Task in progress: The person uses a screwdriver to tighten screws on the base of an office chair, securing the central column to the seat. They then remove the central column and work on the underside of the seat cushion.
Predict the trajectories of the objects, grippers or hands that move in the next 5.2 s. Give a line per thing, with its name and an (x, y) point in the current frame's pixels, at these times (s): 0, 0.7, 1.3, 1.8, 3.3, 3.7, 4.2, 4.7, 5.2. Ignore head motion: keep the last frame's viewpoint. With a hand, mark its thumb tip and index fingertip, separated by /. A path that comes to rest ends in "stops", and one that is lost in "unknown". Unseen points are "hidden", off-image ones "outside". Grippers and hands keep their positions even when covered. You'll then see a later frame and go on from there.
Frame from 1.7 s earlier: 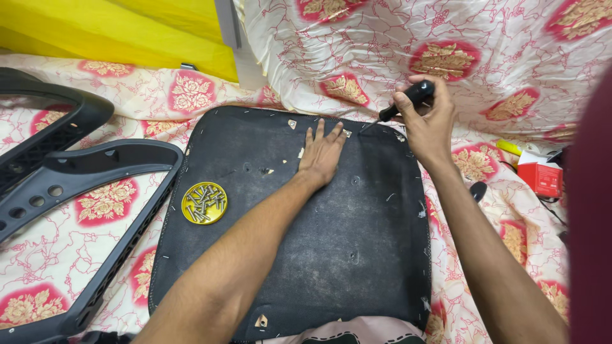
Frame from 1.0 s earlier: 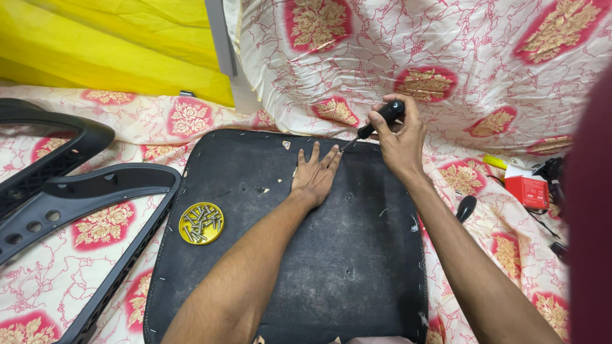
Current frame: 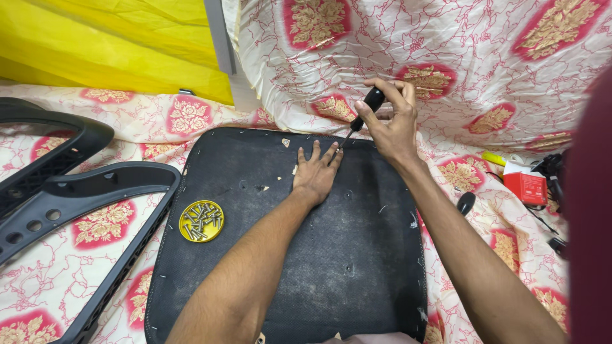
right hand: (364, 108)/(367, 84) (373, 101)/(373, 80) (376, 102)/(371, 83) (370, 102)/(362, 87) stops

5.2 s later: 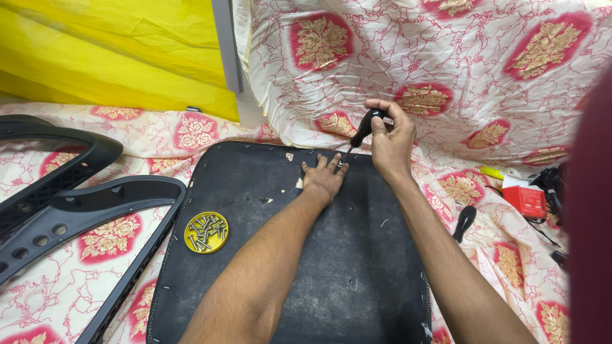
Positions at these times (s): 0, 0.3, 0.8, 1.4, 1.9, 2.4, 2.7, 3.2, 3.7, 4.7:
right hand: (372, 117)/(369, 99) (366, 113)/(372, 100) (377, 119)/(380, 104) (369, 112)/(374, 100) (369, 114)/(375, 100) (365, 116)/(370, 99) (375, 118)/(370, 100) (381, 117)/(373, 100) (375, 111)/(375, 90) (371, 113)/(369, 97)

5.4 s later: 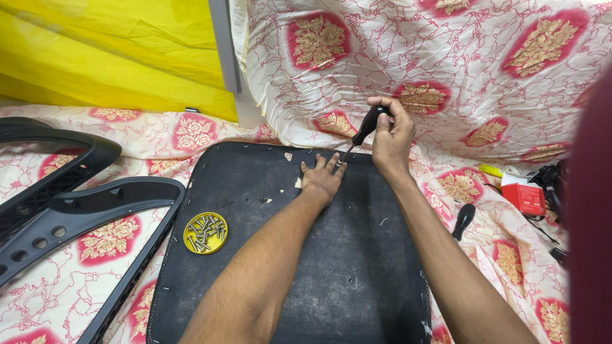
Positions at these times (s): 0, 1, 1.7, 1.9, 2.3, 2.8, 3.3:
right hand: (380, 112)/(371, 99) (373, 116)/(372, 90) (376, 117)/(372, 96) (364, 110)/(366, 97) (377, 114)/(370, 100) (378, 113)/(370, 96) (377, 106)/(370, 88)

